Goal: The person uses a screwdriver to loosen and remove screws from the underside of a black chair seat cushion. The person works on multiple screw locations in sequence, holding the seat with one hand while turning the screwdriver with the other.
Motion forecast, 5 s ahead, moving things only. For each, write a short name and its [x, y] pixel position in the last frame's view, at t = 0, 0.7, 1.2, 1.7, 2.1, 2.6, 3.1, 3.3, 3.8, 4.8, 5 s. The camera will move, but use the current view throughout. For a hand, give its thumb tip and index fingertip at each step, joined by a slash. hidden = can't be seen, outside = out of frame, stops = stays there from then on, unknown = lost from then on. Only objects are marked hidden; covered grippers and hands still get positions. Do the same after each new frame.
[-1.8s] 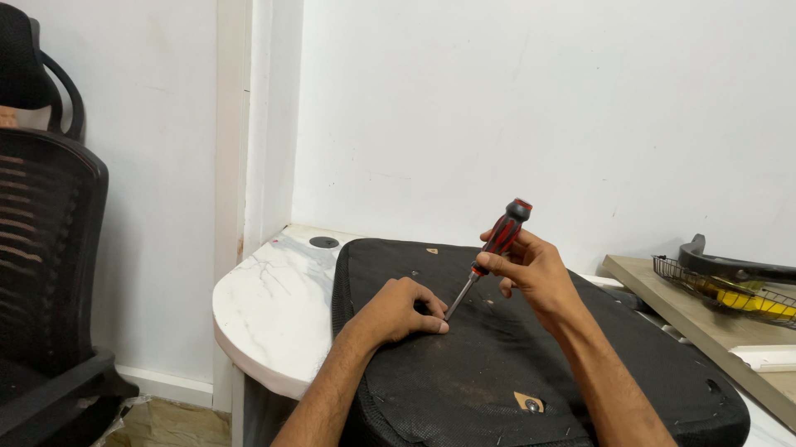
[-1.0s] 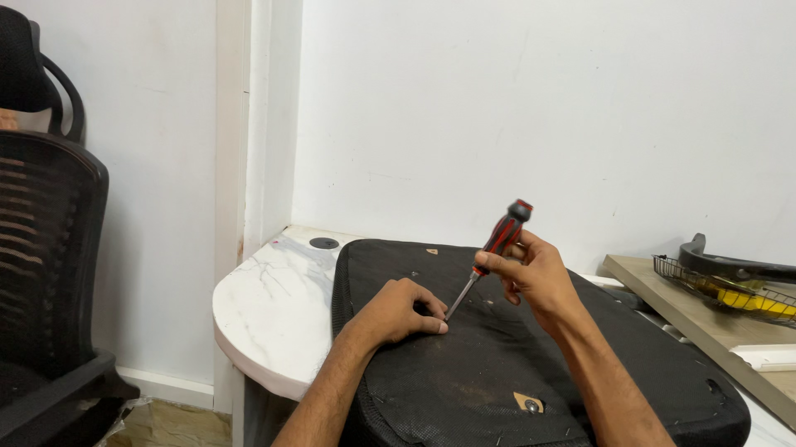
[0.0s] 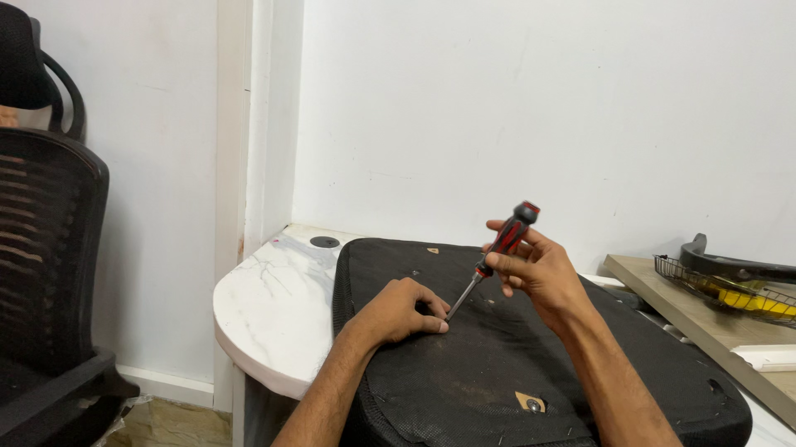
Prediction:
right hand: [487, 259]/[489, 231] [481, 261]/[480, 244] [480, 262]/[481, 245] [482, 262]/[483, 236] [482, 259]/[481, 240] [475, 263]/[479, 249] [483, 259]/[482, 235] [476, 264]/[478, 245] [483, 262]/[481, 232] [481, 260]/[487, 249] [493, 256]/[492, 238]

